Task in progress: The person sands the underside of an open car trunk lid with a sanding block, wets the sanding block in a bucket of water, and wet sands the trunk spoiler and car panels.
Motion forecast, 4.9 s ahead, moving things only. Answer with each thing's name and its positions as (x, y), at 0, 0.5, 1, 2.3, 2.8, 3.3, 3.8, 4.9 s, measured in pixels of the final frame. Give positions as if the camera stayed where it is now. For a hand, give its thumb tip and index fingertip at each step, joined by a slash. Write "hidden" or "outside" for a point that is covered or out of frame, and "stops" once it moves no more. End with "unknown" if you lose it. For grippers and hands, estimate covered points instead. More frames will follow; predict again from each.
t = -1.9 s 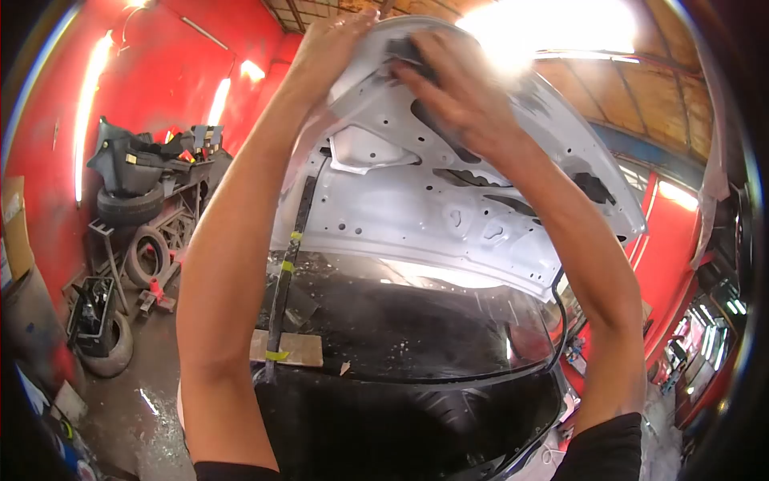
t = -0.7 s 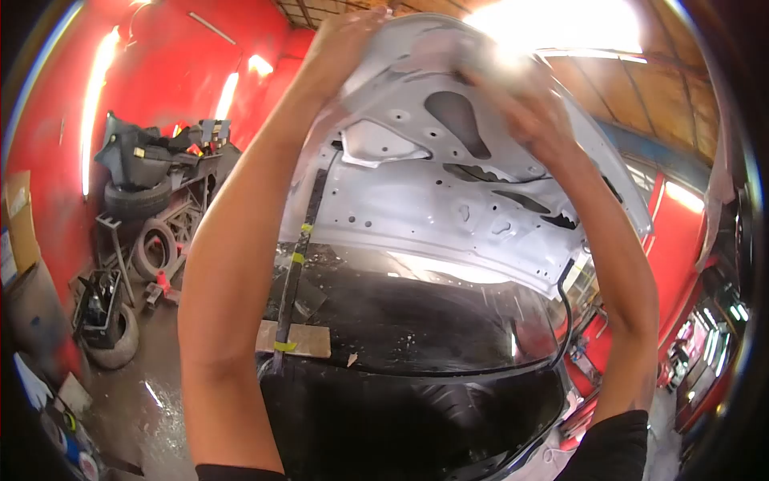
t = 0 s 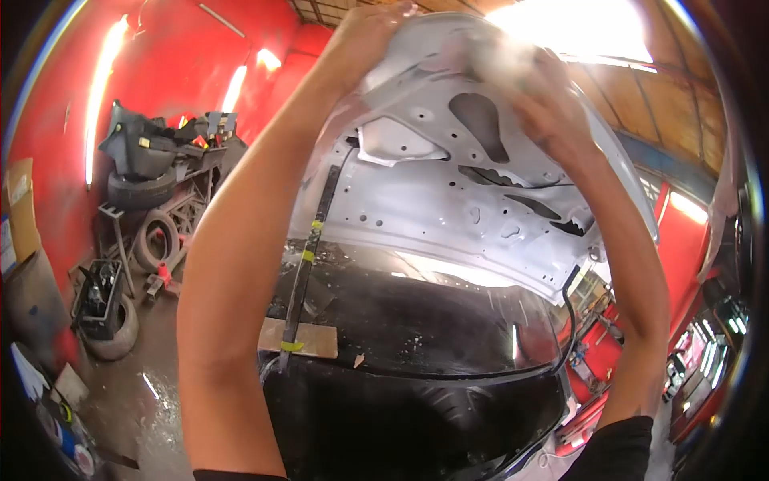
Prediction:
green sanding block wrapped in black sandpaper: (483, 58) (417, 53) (472, 60) (455, 55) (497, 61) (449, 43) (494, 55) (495, 58)
right hand: (489, 93)/(463, 58) (432, 91)/(419, 61) (477, 98)/(464, 70) (482, 92)/(467, 66) (481, 95)/(470, 62) (453, 86)/(447, 45) (487, 93)/(471, 66) (496, 102)/(479, 67)

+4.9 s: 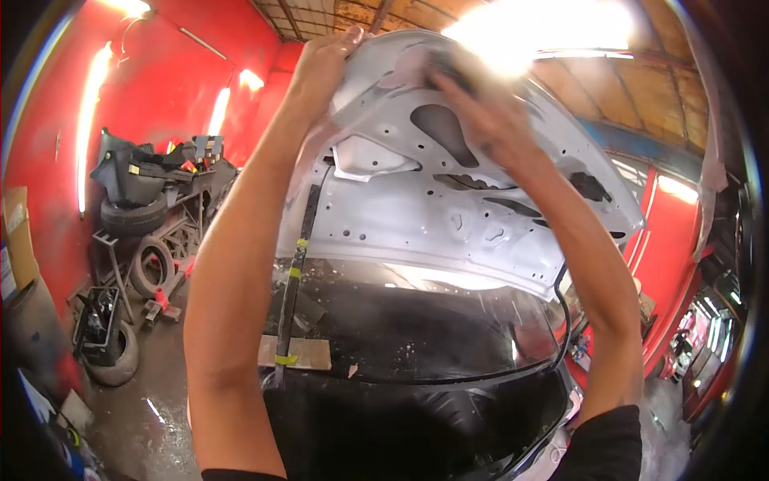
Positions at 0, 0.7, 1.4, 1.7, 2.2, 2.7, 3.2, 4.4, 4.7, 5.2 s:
green sanding block wrapped in black sandpaper: (449, 69) (440, 66) (426, 72) (438, 69) (403, 61) (408, 61) (430, 61) (454, 426) (450, 428) (432, 441)
left hand: (355, 30)/(371, 44) (351, 31)/(369, 45) (357, 32)/(370, 44) (352, 29)/(366, 41) (350, 23)/(366, 38) (355, 26)/(373, 41) (358, 29)/(377, 38) (466, 116)/(453, 64) (386, 103)/(345, 93) (470, 70)/(429, 96)
right hand: (454, 110)/(434, 79) (435, 102)/(420, 80) (441, 107)/(427, 87) (432, 97)/(419, 73) (418, 98)/(396, 75) (426, 102)/(405, 75) (445, 101)/(432, 69) (461, 431)/(451, 423) (457, 435)/(450, 425) (440, 447)/(433, 437)

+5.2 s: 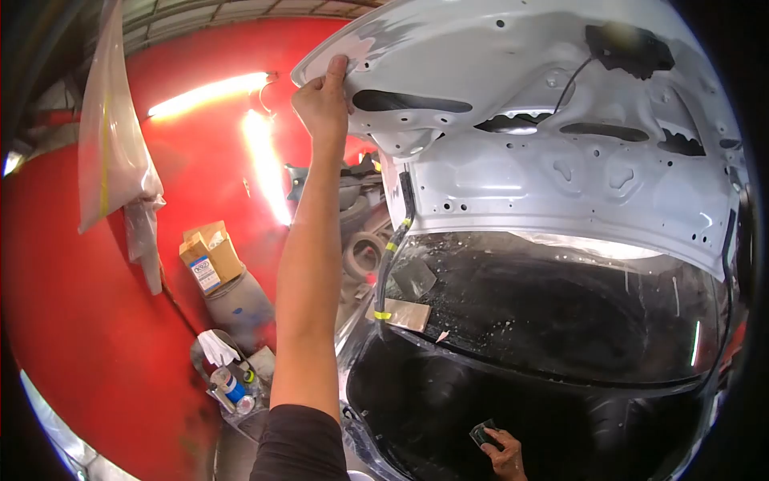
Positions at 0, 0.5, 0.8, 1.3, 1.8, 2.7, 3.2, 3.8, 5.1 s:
green sanding block wrapped in black sandpaper: (484, 434) (468, 437) (446, 431) (426, 436) (433, 438) (413, 455) outside outside outside
left hand: (341, 56)/(343, 97) (327, 120)/(335, 148) (335, 81)/(331, 113) (335, 94)/(327, 122) (331, 105)/(327, 134) (346, 345)/(355, 351) outside outside outside
right hand: (487, 444)/(488, 430) (468, 447)/(471, 433) (446, 442)/(450, 428) (424, 446)/(429, 433) (431, 448)/(436, 434) (413, 464)/(416, 454) outside outside outside

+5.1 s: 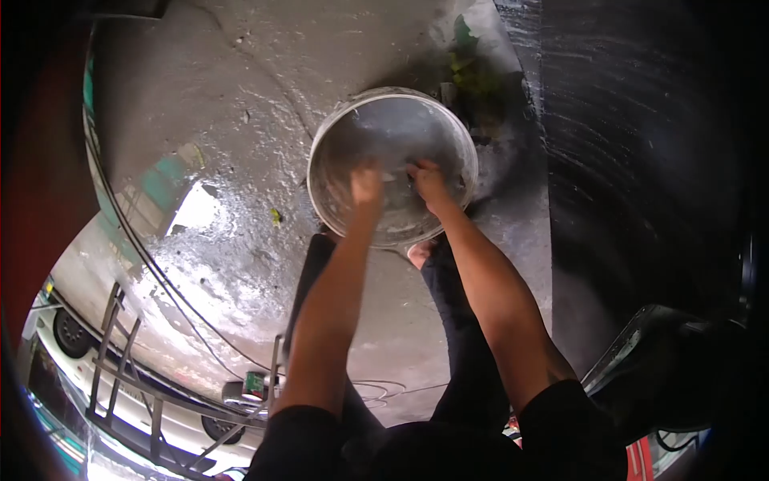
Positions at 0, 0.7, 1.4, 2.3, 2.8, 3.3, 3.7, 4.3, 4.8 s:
green sanding block wrapped in black sandpaper: (412, 170) (494, 369) (497, 356) hidden hidden hidden hidden hidden hidden
left hand: (394, 156)/(387, 147) (421, 276)/(404, 213) (26, 284)/(36, 269) unknown
right hand: (405, 169)/(408, 161) (465, 402)/(484, 358) (486, 364)/(496, 346) unknown

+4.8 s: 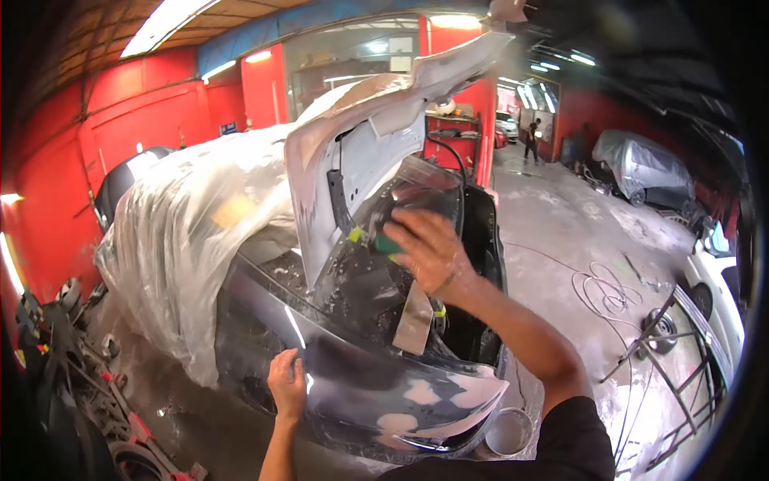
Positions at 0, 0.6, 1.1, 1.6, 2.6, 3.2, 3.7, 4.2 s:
green sanding block wrapped in black sandpaper: (392, 237) (407, 76) (302, 124) (343, 112) (315, 126) (295, 141) (273, 176) (295, 253)
left hand: (297, 362)/(295, 353) (293, 292)/(287, 273) (306, 254)/(302, 235) (305, 256)/(301, 236) (307, 257)/(303, 237) (306, 258)/(301, 237) (307, 258)/(302, 237) (292, 280)/(292, 259)
right hand: (400, 260)/(391, 228) (423, 96)/(407, 66) (325, 138)/(295, 123) (354, 131)/(323, 112) (340, 141)/(311, 122) (323, 151)/(286, 140) (294, 184)/(273, 172) (303, 265)/(307, 247)

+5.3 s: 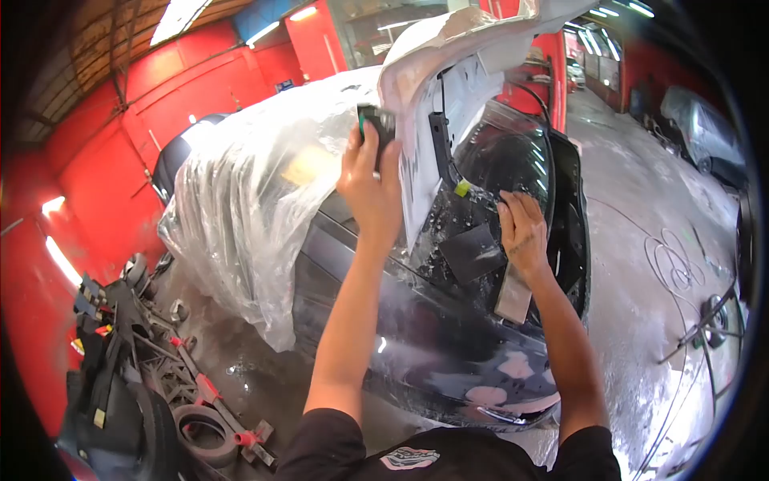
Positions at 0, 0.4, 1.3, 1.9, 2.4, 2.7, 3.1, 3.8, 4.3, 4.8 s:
green sanding block wrapped in black sandpaper: (376, 126) (388, 140) (377, 67) (378, 67) (385, 125) (386, 115) (384, 109) (400, 65) (458, 84) (484, 131)
left hand: (395, 146)/(369, 126) (397, 147)/(379, 126) (392, 90)/(373, 66) (393, 89)/(381, 62) (393, 141)/(386, 118) (393, 125)/(381, 100) (394, 122)/(385, 96) (403, 79)/(407, 51) (457, 106)/(469, 77) (491, 150)/(491, 115)
right hand: (504, 205)/(507, 191) (501, 212)/(505, 195) (500, 216)/(503, 195) (499, 213)/(503, 192) (502, 217)/(506, 197) (501, 215)/(507, 194) (501, 216)/(506, 194) (503, 214)/(508, 194) (504, 220)/(509, 198) (522, 213)/(530, 188)

